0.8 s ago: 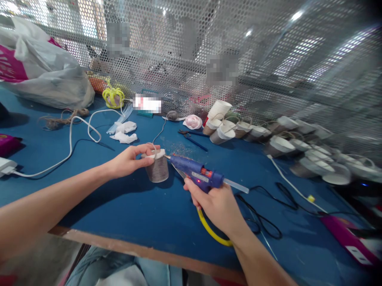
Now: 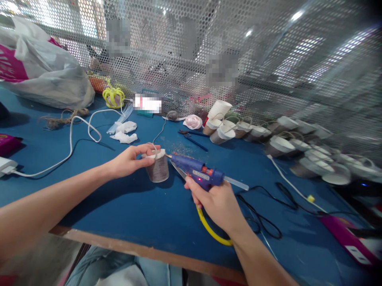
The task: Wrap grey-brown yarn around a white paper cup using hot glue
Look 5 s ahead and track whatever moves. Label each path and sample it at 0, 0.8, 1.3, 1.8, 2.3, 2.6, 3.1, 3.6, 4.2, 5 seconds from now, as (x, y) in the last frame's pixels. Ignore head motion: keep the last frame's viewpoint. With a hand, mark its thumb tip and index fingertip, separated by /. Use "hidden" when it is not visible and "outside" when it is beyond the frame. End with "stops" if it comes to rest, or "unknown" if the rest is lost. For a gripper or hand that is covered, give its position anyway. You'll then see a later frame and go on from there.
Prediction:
blue hot glue gun: (198, 172) (198, 173) (194, 175) (192, 176) (190, 176) (189, 176) (191, 176) (198, 171) stops
right hand: (186, 178)/(186, 187) (185, 178)/(185, 188) (183, 181)/(182, 192) (181, 182)/(181, 194) (182, 186)/(178, 193) (180, 185)/(178, 191) (181, 185)/(179, 192) (187, 175)/(187, 186) stops

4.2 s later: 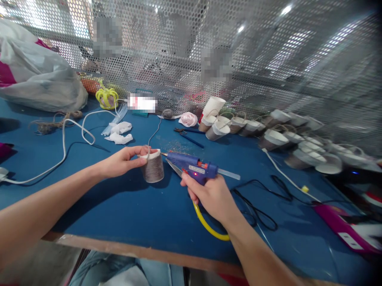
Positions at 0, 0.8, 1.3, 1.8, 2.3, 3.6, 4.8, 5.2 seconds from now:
yarn-wrapped paper cup: (153, 167) (153, 167) (153, 167) (153, 167) (152, 167) (152, 168) (154, 178) (156, 183)
blue hot glue gun: (193, 167) (193, 167) (193, 169) (190, 171) (186, 174) (192, 150) (192, 156) (192, 156)
grey-brown yarn strand: (154, 135) (154, 135) (154, 135) (154, 135) (154, 135) hidden (163, 145) (165, 147)
left hand: (148, 160)/(149, 163) (149, 160)/(151, 163) (149, 159)/(151, 163) (149, 160)/(147, 164) (149, 159)/(152, 162) (150, 165)/(145, 167) (153, 166)/(149, 170) (151, 169)/(146, 173)
right hand: (183, 172)/(183, 183) (183, 173)/(184, 184) (183, 175)/(184, 186) (180, 179)/(181, 190) (176, 181)/(177, 194) (193, 153)/(194, 162) (176, 157)/(180, 163) (177, 162)/(178, 167)

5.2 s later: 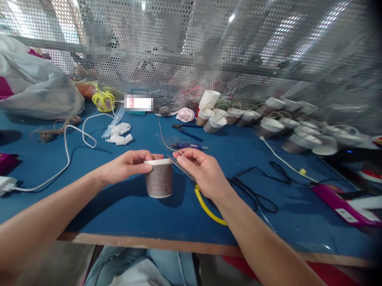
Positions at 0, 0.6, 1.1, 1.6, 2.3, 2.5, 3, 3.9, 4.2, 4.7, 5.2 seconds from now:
yarn-wrapped paper cup: (159, 178) (159, 184) (159, 187) (158, 185) (156, 183) stops
left hand: (154, 166)/(149, 170) (150, 171)/(150, 174) (148, 169)/(150, 171) (146, 167)/(150, 170) (161, 182)/(159, 175) (160, 178)/(155, 177) (159, 175)/(152, 176) (161, 174)/(156, 175) (161, 174)/(157, 174) (160, 176)/(157, 172) (159, 173)/(155, 174)
right hand: (178, 157)/(179, 162) (176, 162)/(181, 168) (176, 165)/(182, 170) (176, 167)/(182, 172) (168, 172)/(175, 177) (166, 169)/(173, 174) (168, 170)/(175, 174) (167, 170)/(175, 174) (166, 170)/(173, 175) (166, 170)/(172, 175) (164, 167)/(167, 169)

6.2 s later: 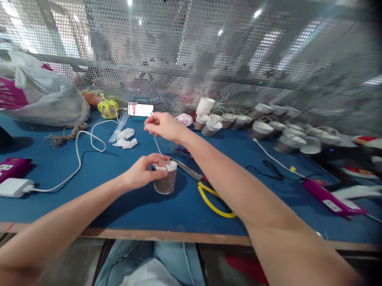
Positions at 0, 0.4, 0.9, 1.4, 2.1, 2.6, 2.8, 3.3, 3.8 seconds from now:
yarn-wrapped paper cup: (165, 177) (164, 176) (165, 176) (165, 176) (168, 174) (168, 174) (168, 173) (166, 166) (167, 165)
blue hot glue gun: (182, 149) (182, 149) (182, 149) (182, 149) (182, 149) (191, 152) (192, 152) (203, 150) (198, 164)
grey-brown yarn strand: (158, 145) (162, 140) (163, 142) (163, 141) (162, 141) (165, 137) stops
left hand: (168, 173)/(164, 173) (168, 168)/(164, 169) (168, 173)/(167, 165) (166, 172)/(164, 168) (166, 170)/(162, 170) (164, 170)/(163, 173) (164, 173)/(162, 175) (162, 167)/(160, 168) (162, 166)/(162, 167)
right hand: (147, 127)/(145, 126) (162, 155)/(168, 160) (167, 158)/(168, 166) (167, 160)/(165, 165) (165, 156)/(163, 158) (197, 152)/(199, 154) (197, 161)/(196, 160) (194, 157)/(195, 160) (189, 172)/(199, 187)

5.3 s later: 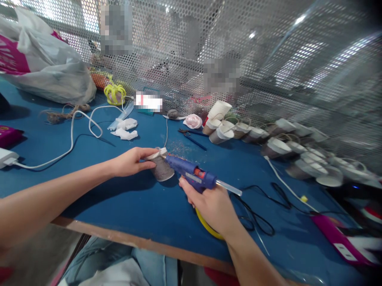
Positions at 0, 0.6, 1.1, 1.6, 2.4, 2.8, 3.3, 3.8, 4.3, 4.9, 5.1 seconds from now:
blue hot glue gun: (191, 173) (188, 174) (197, 170) (197, 171) (198, 170) (198, 170) (198, 170) (198, 170) (191, 175) (191, 175) (198, 170)
right hand: (182, 179)/(183, 189) (181, 181)/(182, 191) (185, 176)/(188, 193) (185, 176)/(187, 187) (187, 175)/(189, 188) (187, 175)/(189, 188) (187, 175)/(189, 187) (186, 176)/(189, 189) (182, 183)/(183, 194) (182, 181)/(183, 192) (187, 174)/(189, 186)

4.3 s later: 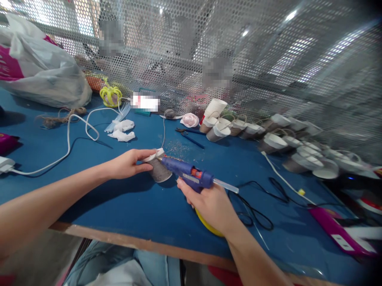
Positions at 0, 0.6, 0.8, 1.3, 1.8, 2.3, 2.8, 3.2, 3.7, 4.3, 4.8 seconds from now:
yarn-wrapped paper cup: (160, 166) (160, 166) (160, 166) (160, 167) (161, 167) (160, 167) (160, 167) (161, 168) (162, 170) (162, 170) (163, 174)
blue hot glue gun: (188, 174) (188, 173) (195, 168) (196, 167) (196, 168) (196, 169) (201, 163) (206, 146) (192, 151) (194, 151) (198, 152)
grey-brown yarn strand: (164, 133) (164, 133) (164, 133) (164, 133) (164, 133) (164, 133) (164, 133) (164, 133) (164, 133) (159, 137) (165, 142)
left hand: (154, 167)/(164, 153) (154, 168)/(164, 153) (155, 169)/(164, 154) (155, 169)/(163, 154) (154, 169)/(163, 154) (153, 169)/(163, 154) (154, 169)/(163, 153) (154, 171)/(164, 154) (154, 176)/(169, 161) (154, 176)/(167, 165) (156, 176)/(158, 176)
right hand: (180, 182)/(181, 193) (179, 180)/(181, 191) (184, 173)/(187, 185) (185, 172)/(187, 183) (184, 172)/(187, 183) (185, 174)/(188, 186) (188, 172)/(187, 175) (198, 150)/(200, 157) (190, 148)/(196, 155) (167, 151)/(168, 158) (178, 152)/(176, 154)

